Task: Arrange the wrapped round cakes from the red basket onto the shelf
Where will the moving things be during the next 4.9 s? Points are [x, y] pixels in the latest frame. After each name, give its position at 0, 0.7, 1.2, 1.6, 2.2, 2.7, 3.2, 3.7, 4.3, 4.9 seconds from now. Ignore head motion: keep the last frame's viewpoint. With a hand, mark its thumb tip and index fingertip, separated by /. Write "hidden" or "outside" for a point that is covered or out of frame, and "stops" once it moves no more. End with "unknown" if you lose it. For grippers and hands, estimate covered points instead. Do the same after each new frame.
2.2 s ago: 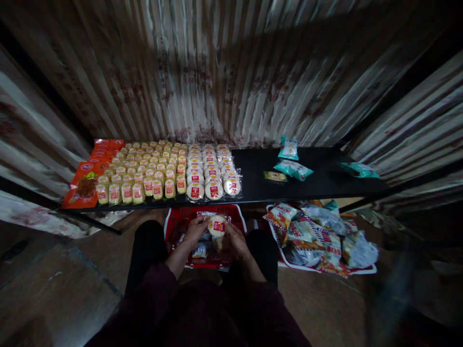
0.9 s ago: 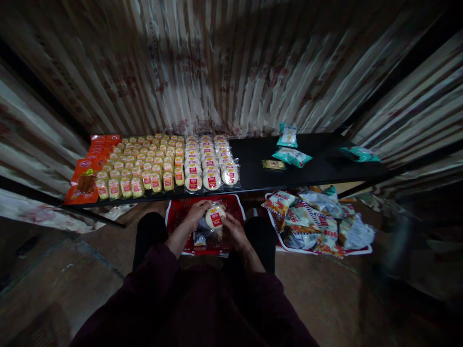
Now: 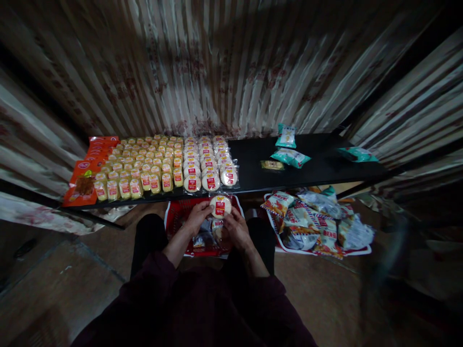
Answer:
wrapped round white cake with red label: [220, 206] [223, 204] [227, 203] [227, 204] [214, 206] [216, 207] [230, 203] [231, 200] [243, 183] [253, 153]
left hand: [216, 206]/[217, 205] [218, 204]/[218, 203] [216, 207]/[215, 204] [224, 210]/[224, 208] [214, 208]/[215, 205] [217, 208]/[218, 207] [226, 213]/[225, 207] [225, 208]/[225, 202] [235, 192]/[237, 183] [246, 163]/[249, 154]
right hand: [224, 212]/[223, 204] [225, 211]/[225, 201] [230, 210]/[232, 200] [228, 212]/[230, 202] [218, 221]/[220, 206] [217, 222]/[221, 206] [236, 209]/[229, 207] [238, 206]/[235, 201] [251, 188]/[251, 182] [259, 157]/[259, 156]

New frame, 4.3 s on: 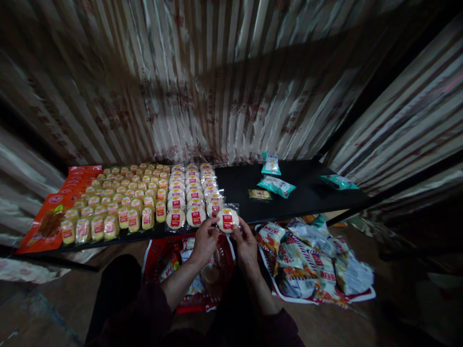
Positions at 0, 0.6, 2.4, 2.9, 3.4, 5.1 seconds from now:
wrapped round white cake with red label: [227, 220] [236, 186] [222, 165] stops
left hand: [219, 230]/[221, 219] [230, 196]/[233, 186] [232, 170]/[229, 168] [229, 170]/[229, 170] [230, 172]/[232, 172] [193, 277]/[196, 276]
right hand: [235, 226]/[236, 216] [243, 190]/[244, 187] unknown

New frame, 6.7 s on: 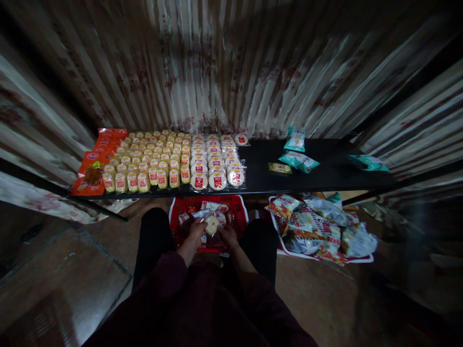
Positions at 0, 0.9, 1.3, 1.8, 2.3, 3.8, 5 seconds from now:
wrapped round white cake with red label: [211, 225] [215, 225] [213, 228] [208, 225] [211, 221] [225, 213] [239, 200]
left hand: [209, 223]/[207, 219] [209, 231]/[211, 221] [210, 224]/[207, 216] [205, 223]/[200, 221] [207, 227]/[203, 220] [219, 220]/[217, 212] [232, 210]/[228, 200]
right hand: [217, 225]/[220, 226] [220, 224]/[221, 216] [218, 225]/[218, 217] [218, 220]/[217, 221] [217, 224]/[219, 220] [234, 216]/[233, 210] [243, 209]/[247, 197]

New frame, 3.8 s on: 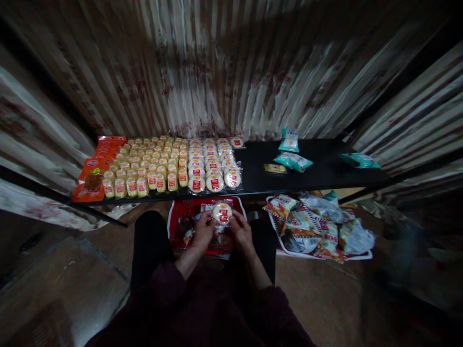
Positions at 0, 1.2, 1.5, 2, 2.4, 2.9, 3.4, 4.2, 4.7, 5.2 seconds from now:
wrapped round white cake with red label: [222, 214] [234, 201] [238, 199] [248, 193] [256, 183] [262, 168] [262, 157] [250, 148] [247, 147] [245, 143]
left hand: [216, 221]/[214, 213] [228, 211]/[225, 201] [233, 209]/[229, 199] [244, 202]/[240, 193] [251, 192]/[249, 183] [256, 178]/[256, 166] [258, 165]/[257, 156] [253, 152]/[253, 149] unknown
right hand: [231, 217]/[231, 211] [239, 209]/[243, 198] [244, 206]/[247, 195] [255, 198]/[259, 189] [262, 188]/[265, 180] [266, 171]/[270, 165] [265, 159]/[269, 154] [255, 150]/[258, 145] [250, 148]/[252, 145] [248, 147]/[249, 143]

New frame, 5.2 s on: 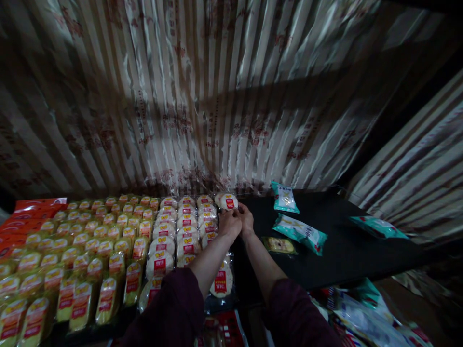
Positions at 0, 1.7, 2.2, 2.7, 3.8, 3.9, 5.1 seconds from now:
right hand: [233, 210]/[234, 203] [246, 216]/[246, 211] [247, 251]/[243, 243] outside unknown

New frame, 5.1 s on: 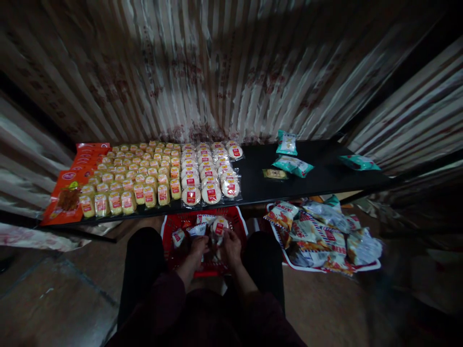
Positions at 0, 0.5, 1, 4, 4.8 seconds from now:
wrapped round white cake with red label: [219, 227] [214, 232] [211, 235] [216, 234] [221, 233]
left hand: [209, 238]/[208, 238] [213, 238]/[211, 236] [209, 237]/[208, 234] [217, 242]/[217, 234] [213, 244]/[218, 236]
right hand: [224, 230]/[222, 230] [220, 239]/[222, 237] [219, 238]/[221, 233] [217, 237]/[214, 234] [230, 234]/[223, 239]

